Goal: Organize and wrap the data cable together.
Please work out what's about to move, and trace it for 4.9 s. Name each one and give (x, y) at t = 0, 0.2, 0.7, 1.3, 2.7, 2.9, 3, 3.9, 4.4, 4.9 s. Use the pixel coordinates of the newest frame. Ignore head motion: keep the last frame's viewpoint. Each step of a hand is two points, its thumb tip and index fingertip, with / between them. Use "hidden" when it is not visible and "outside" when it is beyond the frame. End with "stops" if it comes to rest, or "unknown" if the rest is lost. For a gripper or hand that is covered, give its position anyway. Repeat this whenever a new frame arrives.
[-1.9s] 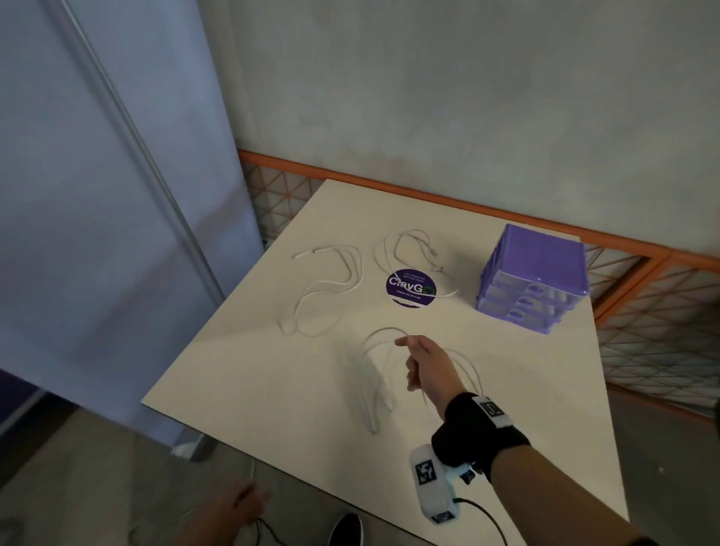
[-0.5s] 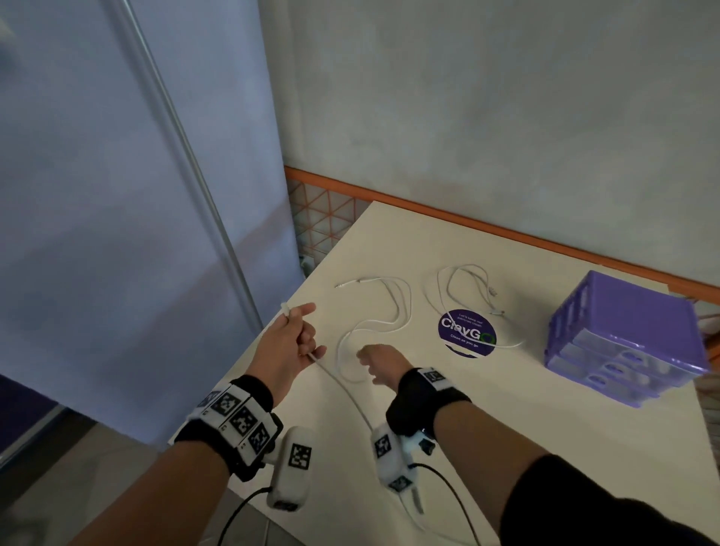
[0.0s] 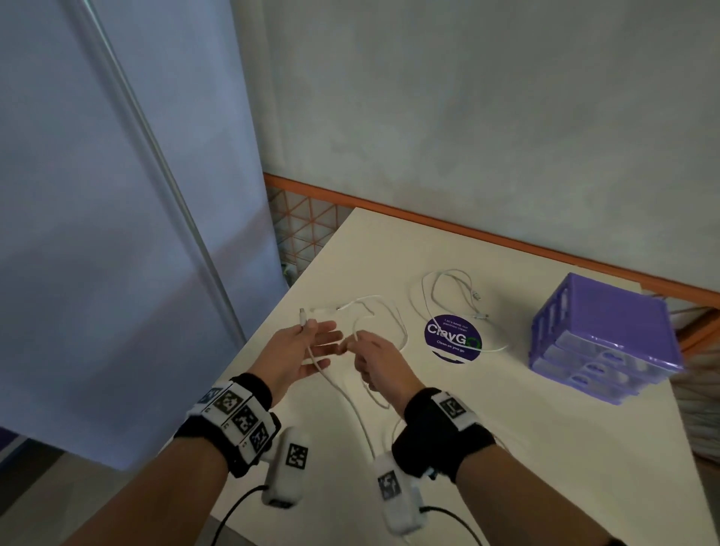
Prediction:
white data cable: (354, 414) (383, 443) (397, 446) (396, 424) (405, 441) (408, 440) (408, 438) (434, 443) (429, 460) (434, 458)
white data cable: (377, 315) (368, 363) (387, 373) (376, 304) (373, 318) (380, 323) (385, 327) (401, 420) (399, 432) (410, 431)
white data cable: (448, 297) (448, 297) (448, 297) (448, 297) (448, 297) (448, 297) (448, 297) (448, 297) (457, 320) (433, 336)
left hand: (315, 318)/(337, 324) (339, 304)/(355, 315) (350, 287)/(365, 286) (334, 302)/(346, 301) (356, 279)/(364, 280) (354, 279)/(371, 281) (356, 278)/(370, 272) (397, 291)/(405, 300) (399, 291)/(413, 302) (425, 272)/(434, 284)
right hand: (351, 342)/(341, 354) (359, 368)/(361, 400) (411, 418)/(413, 449) (410, 322)/(392, 318) (391, 331)/(378, 339) (405, 338)/(392, 345) (410, 343)/(397, 350) (471, 359)/(471, 342) (461, 369)/(462, 371) (454, 366)/(453, 369)

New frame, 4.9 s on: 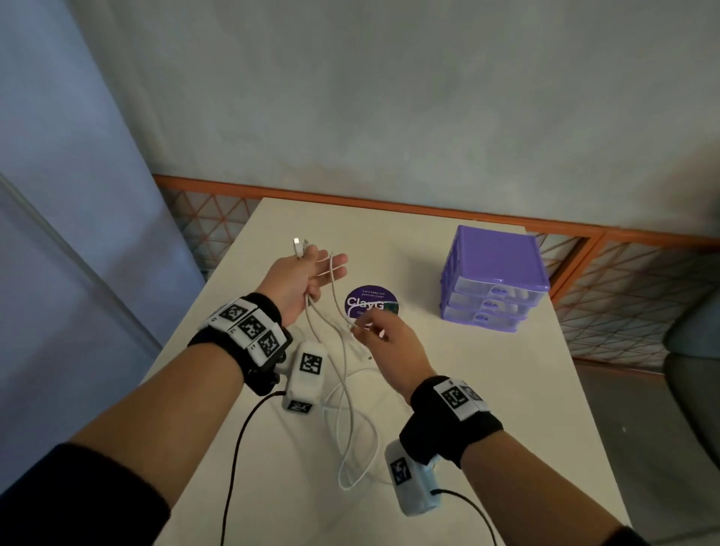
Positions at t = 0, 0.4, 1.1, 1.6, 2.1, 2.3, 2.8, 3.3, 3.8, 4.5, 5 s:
white data cable: (350, 417) (347, 405) (337, 376) (341, 375) (341, 386) (311, 287) (336, 272) (321, 235) (352, 154) (319, 165) (313, 148)
white data cable: (335, 400) (323, 382) (322, 371) (322, 365) (334, 386) (311, 287) (336, 272) (321, 235) (352, 154) (319, 165) (313, 148)
white data cable: (341, 306) (335, 307) (307, 269) (307, 301) (312, 315) (310, 296) (331, 273) (317, 236) (350, 153) (316, 164) (312, 147)
left hand: (314, 245)/(326, 255) (277, 228)/(288, 226) (274, 218)/(296, 211) (264, 210)/(285, 204) (228, 180)/(252, 206) (190, 173)/(209, 192) (242, 256)/(259, 309) (315, 229)/(321, 261) (282, 187)/(297, 219) (333, 244)/(324, 271) (330, 238)/(325, 247)
right hand: (356, 328)/(355, 331) (392, 368)/(391, 370) (330, 280)/(317, 281) (333, 310)/(325, 310) (301, 285)/(306, 314) (342, 291)/(366, 340) (374, 250)/(371, 281) (327, 213)/(331, 253) (392, 149)/(379, 184) (377, 122)/(353, 135) (374, 90)/(384, 109)

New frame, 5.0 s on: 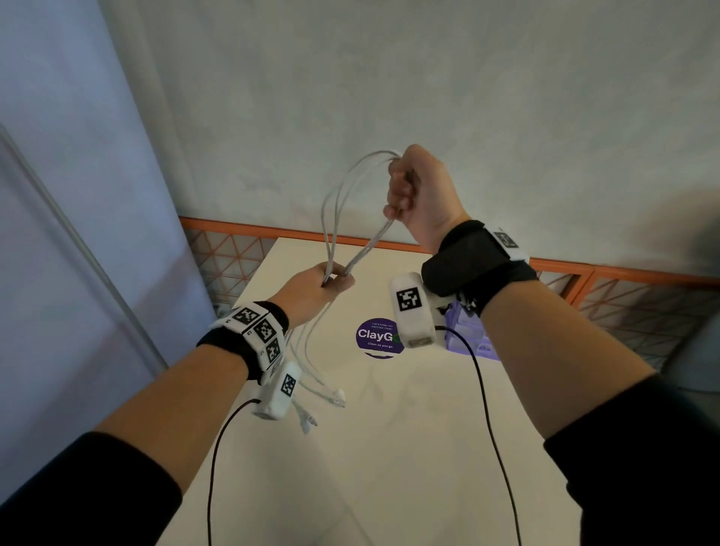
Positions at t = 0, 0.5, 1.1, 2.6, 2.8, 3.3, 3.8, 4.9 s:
white data cable: (343, 203) (357, 225) (372, 227) (335, 260) (343, 270) (337, 256) (374, 225) (349, 258)
white data cable: (343, 203) (357, 225) (372, 227) (335, 260) (343, 270) (337, 256) (374, 225) (349, 258)
white data cable: (343, 203) (357, 225) (372, 227) (335, 260) (343, 270) (337, 256) (374, 225) (349, 258)
left hand: (352, 275)/(346, 282) (336, 269)/(327, 305) (316, 256)/(324, 286) (294, 259)/(293, 289) (325, 259)/(318, 287) (321, 246)/(329, 275) (346, 256)/(351, 284) (364, 287)/(340, 292)
right hand: (394, 163)/(402, 177) (413, 138)/(408, 156) (463, 155)/(454, 164) (415, 272)/(414, 249) (338, 300)/(353, 259) (354, 247)/(375, 282) (429, 199)/(414, 234) (398, 212)/(379, 224)

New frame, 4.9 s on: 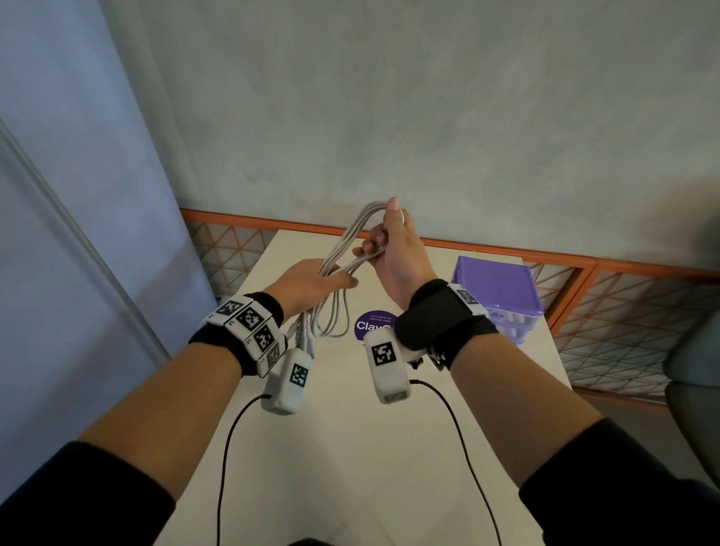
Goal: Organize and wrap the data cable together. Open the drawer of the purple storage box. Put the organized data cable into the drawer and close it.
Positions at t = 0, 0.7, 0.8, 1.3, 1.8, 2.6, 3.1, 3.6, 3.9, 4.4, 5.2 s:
white data cable: (343, 250) (346, 240) (345, 243) (340, 285) (375, 294) (486, 340) (528, 361) (530, 347) (522, 339) (526, 367) (503, 327)
white data cable: (343, 250) (346, 240) (345, 243) (340, 285) (375, 294) (486, 340) (528, 361) (530, 347) (522, 339) (526, 367) (503, 327)
white data cable: (343, 250) (346, 240) (345, 243) (340, 285) (375, 294) (486, 340) (528, 361) (530, 347) (522, 339) (526, 367) (503, 327)
clear drawer of the purple storage box: (509, 330) (509, 330) (509, 330) (509, 330) (509, 330) (509, 330) (509, 330) (509, 330) (577, 310) (551, 330) (512, 347)
left hand: (359, 279)/(334, 284) (349, 249)/(335, 273) (349, 247)/(333, 273) (364, 245)/(364, 271) (377, 238)/(378, 259) (476, 305)/(463, 321) (497, 314)/(485, 330) (470, 314)/(472, 296) stops
right hand: (392, 203)/(373, 216) (403, 217)/(384, 235) (396, 225)/(396, 222) (358, 275)/(380, 286) (343, 311)/(340, 300) (463, 351)/(475, 338) (495, 380)/(505, 387) (492, 341)/(490, 346) (490, 328)/(484, 339) (489, 355)/(483, 362) (483, 338)/(502, 339)

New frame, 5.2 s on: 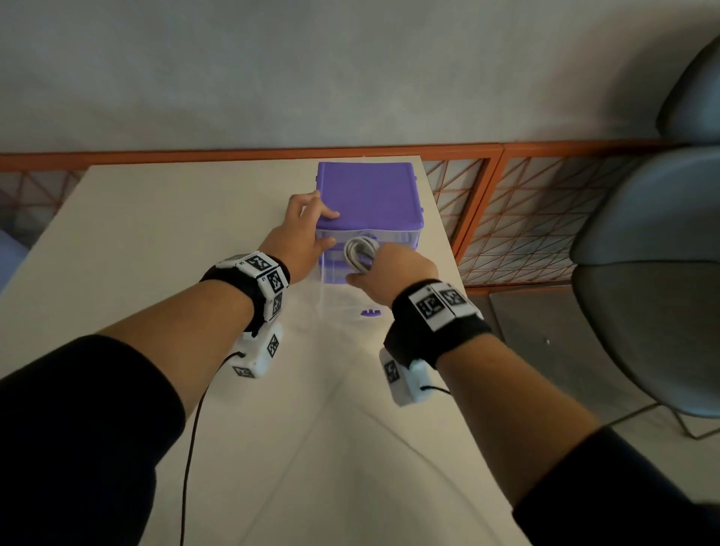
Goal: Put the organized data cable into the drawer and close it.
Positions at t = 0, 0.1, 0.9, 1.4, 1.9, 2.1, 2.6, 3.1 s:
white data cable: (361, 254) (359, 262) (354, 258) (353, 266) (354, 257) (346, 270) (354, 266) (354, 266)
white data cable: (361, 254) (359, 262) (354, 258) (353, 266) (354, 257) (346, 270) (354, 266) (354, 266)
white data cable: (361, 254) (359, 262) (354, 258) (353, 266) (354, 257) (346, 270) (354, 266) (354, 266)
clear drawer of the purple storage box: (362, 293) (362, 293) (362, 293) (362, 293) (362, 293) (362, 293) (362, 293) (362, 266)
right hand: (349, 272)/(377, 267) (347, 283)/(374, 271) (337, 265)/(370, 261) (337, 286)/(385, 266) (334, 264)/(385, 254) (346, 269)/(389, 252) (353, 314)/(364, 275) (363, 278)/(364, 262)

